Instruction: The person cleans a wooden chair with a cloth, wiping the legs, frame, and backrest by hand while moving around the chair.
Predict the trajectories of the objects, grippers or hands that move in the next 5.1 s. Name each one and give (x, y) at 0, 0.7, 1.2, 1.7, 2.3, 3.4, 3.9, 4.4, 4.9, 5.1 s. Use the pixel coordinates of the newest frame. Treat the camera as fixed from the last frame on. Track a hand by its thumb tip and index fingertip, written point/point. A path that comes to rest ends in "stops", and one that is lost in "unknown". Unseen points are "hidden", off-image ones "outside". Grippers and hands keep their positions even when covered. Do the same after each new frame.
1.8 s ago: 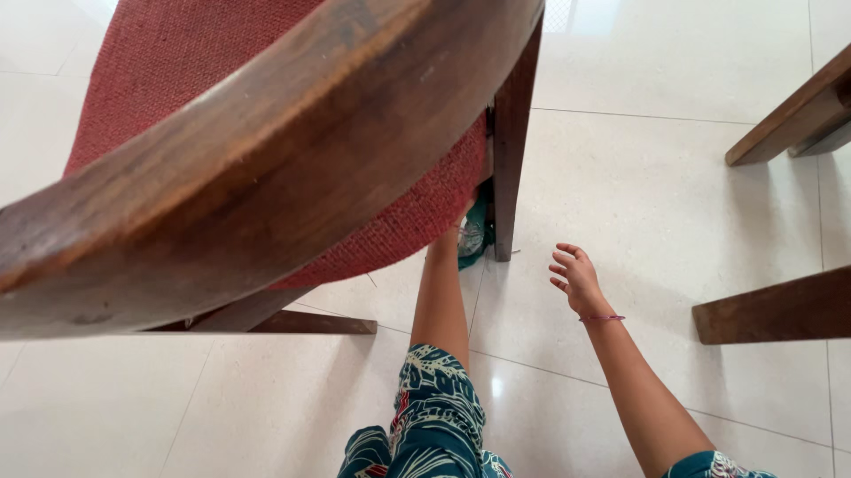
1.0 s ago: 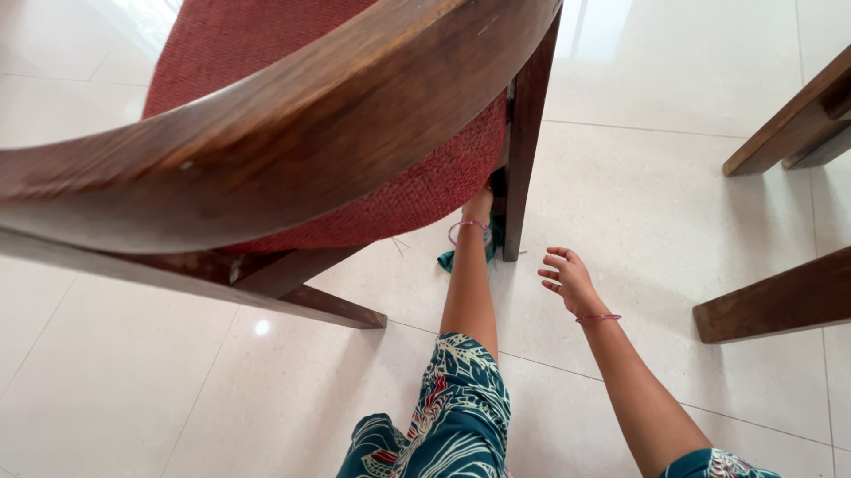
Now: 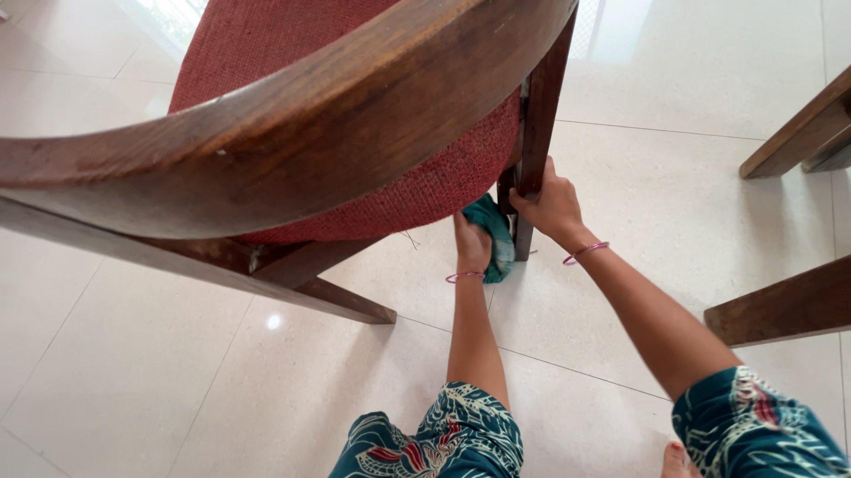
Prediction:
teal cleaning cloth: (493, 236) (500, 245) (499, 241) (498, 237) (498, 230) (504, 246) (516, 230) (508, 249) (518, 234) (520, 237)
left hand: (457, 208)/(473, 195) (487, 187)/(485, 181) (485, 184)/(481, 178) (487, 187)/(481, 180) (493, 214)/(492, 205) (516, 236)/(512, 226) (519, 214)/(521, 210) (500, 242)/(499, 230) (511, 187)/(517, 178) (515, 183)/(519, 180)
right hand: (513, 192)/(534, 164) (529, 209)/(547, 174) (542, 218)/(557, 178) (538, 226)/(550, 188) (536, 219)/(544, 189) (547, 217)/(546, 202) stops

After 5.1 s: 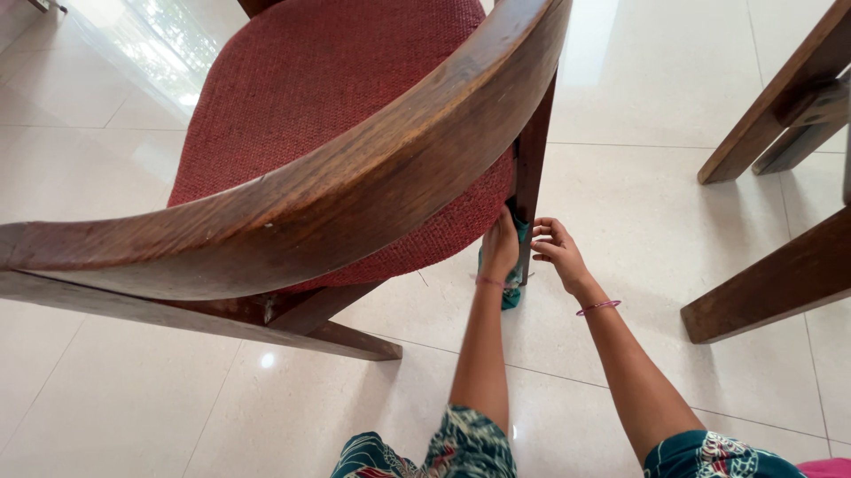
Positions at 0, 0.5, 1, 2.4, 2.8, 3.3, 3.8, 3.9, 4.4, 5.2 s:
teal cleaning cloth: (513, 258) (507, 272) (502, 269) (555, 252) (542, 207) (550, 223) (535, 212) (529, 224) (549, 162) (549, 190)
left hand: (504, 207)/(506, 203) (479, 264)/(484, 240) (482, 260)/(481, 238) (526, 280)/(522, 254) (497, 238)/(469, 221) (454, 231)/(442, 220) (450, 230)/(444, 219) (449, 229)/(445, 217) (453, 230)/(450, 215) (460, 228)/(450, 216)
right hand: (536, 242)/(533, 223) (531, 258)/(534, 244) (520, 290)/(518, 269) (539, 231)/(540, 220) (544, 189)/(548, 161) (543, 212)/(559, 186) (513, 200)/(530, 167) (517, 212)/(531, 182) (527, 119)/(586, 64) (544, 160)/(578, 144)

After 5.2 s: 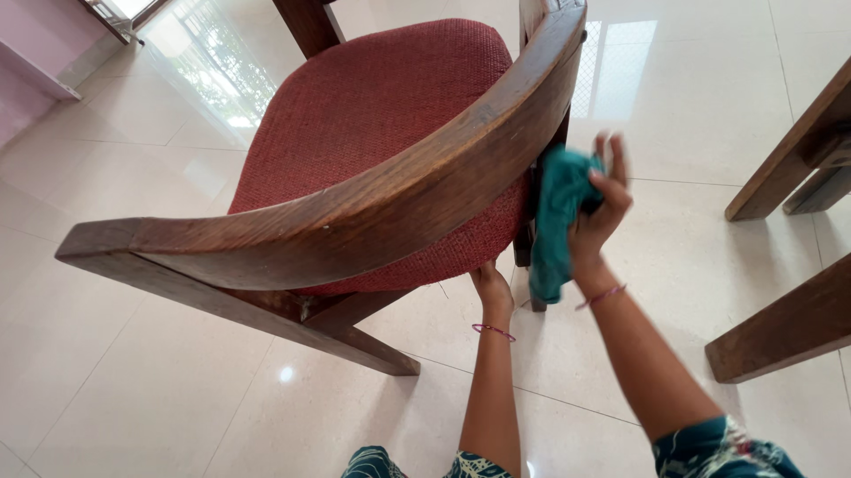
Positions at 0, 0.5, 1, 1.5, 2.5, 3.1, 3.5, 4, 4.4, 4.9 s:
teal cleaning cloth: (561, 212) (547, 232) (564, 197) (560, 238) (576, 253) (658, 214) (639, 175) (632, 141) (656, 117) (547, 201)
wooden chair with red seat: (388, 173) (388, 173) (388, 173) (390, 180) (442, 128) stops
left hand: (481, 249)/(472, 238) (479, 251)/(472, 238) (476, 248)/(468, 237) (376, 296)/(369, 269) (429, 280)/(419, 277) (494, 386)/(503, 382) (619, 313)/(625, 289) (527, 303)/(527, 299) (569, 140)/(565, 125) (557, 45)/(516, 28)
right hand: (557, 185)/(587, 172) (567, 199)/(555, 180) (565, 155)/(567, 134) (555, 171)/(530, 168) (574, 227)/(566, 222) (657, 189)/(649, 191) (638, 153)/(634, 133) (603, 112)/(606, 81) (603, 113)/(643, 59) (503, 197)/(519, 156)

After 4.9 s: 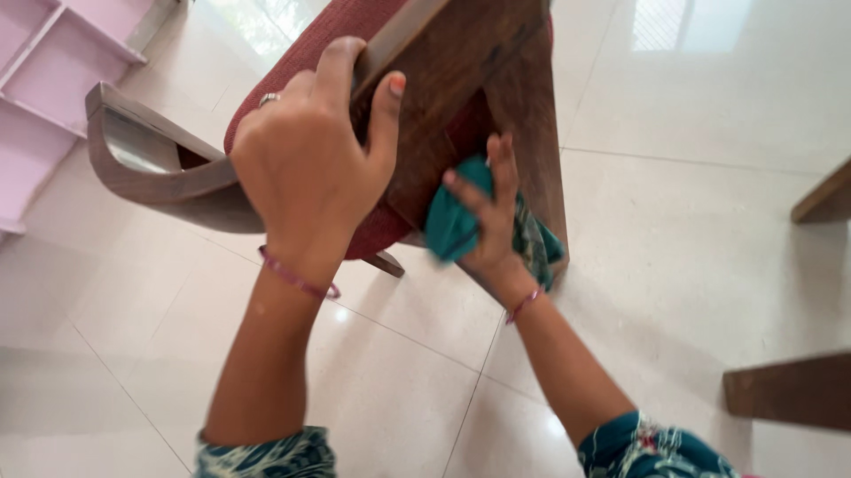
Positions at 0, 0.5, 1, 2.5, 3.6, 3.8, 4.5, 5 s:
teal cleaning cloth: (479, 219) (574, 171) (568, 200) (589, 242) (586, 268) (582, 274) (582, 274) (569, 232)
left hand: (397, 72)/(356, 49) (399, 58)/(358, 41) (400, 57)/(359, 40) (429, 56)/(384, 32) (420, 49)/(380, 26) (420, 50)/(382, 29) (403, 50)/(379, 21) (410, 56)/(382, 26)
right hand: (430, 213)/(443, 170) (524, 72)/(560, 18) (586, 138)/(583, 118) (579, 225)/(581, 220) (581, 256)/(593, 253) (578, 259)/(586, 252) (575, 267)/(596, 264) (546, 232)/(558, 227)

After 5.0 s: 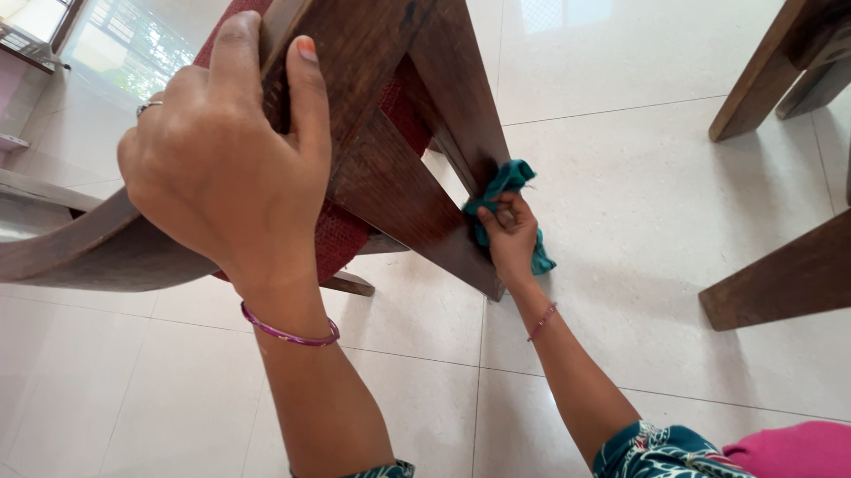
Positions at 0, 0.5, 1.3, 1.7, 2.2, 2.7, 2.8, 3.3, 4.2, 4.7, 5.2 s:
teal cleaning cloth: (507, 210) (524, 261) (529, 265) (531, 271) (531, 273) (534, 268) (533, 268) (527, 270) (509, 234) (531, 262) (525, 250)
left hand: (278, 59)/(237, 32) (421, 207)/(409, 202) (458, 251)/(396, 244) (452, 253)/(392, 245) (455, 252)/(395, 242) (460, 251)/(398, 239) (460, 252)/(397, 240) (458, 254)/(397, 246) (457, 259)/(399, 253) (455, 257)/(397, 253) (457, 253)/(397, 243)
right hand: (486, 216)/(495, 208) (531, 259)/(530, 243) (494, 273)/(503, 259) (512, 278)/(515, 266) (505, 280)/(513, 268) (503, 278)/(514, 260) (502, 283)/(514, 268) (489, 288)/(500, 272) (504, 241)/(496, 238) (511, 258)/(512, 264) (506, 241)/(503, 231)

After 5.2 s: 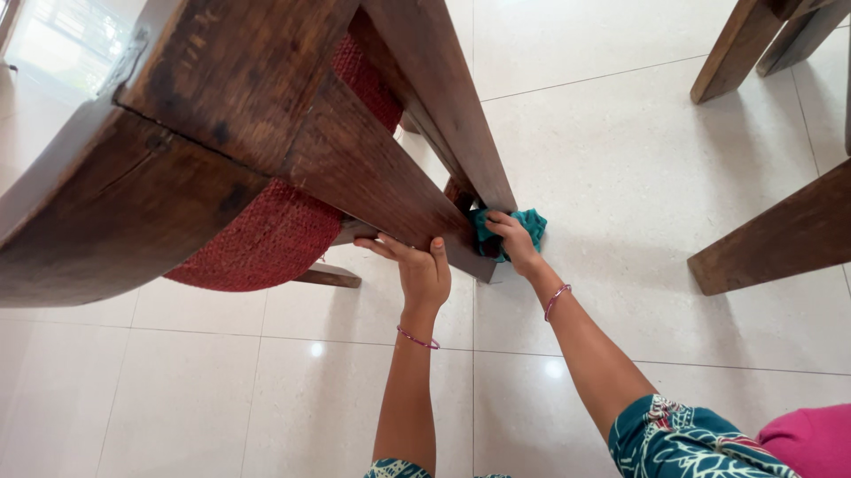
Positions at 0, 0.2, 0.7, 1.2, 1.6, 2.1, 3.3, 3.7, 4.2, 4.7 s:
teal cleaning cloth: (511, 231) (486, 217) (517, 244) (520, 247) (504, 234) (502, 234) (512, 276) (522, 257) (515, 276) (516, 285)
right hand: (491, 224)/(488, 214) (477, 210)/(470, 196) (499, 238)/(499, 225) (497, 240)/(502, 233) (489, 234)/(495, 216) (490, 235)/(484, 225) (510, 264)/(509, 258) (526, 204)/(525, 193) (506, 246)/(514, 240) (500, 244)/(497, 246)

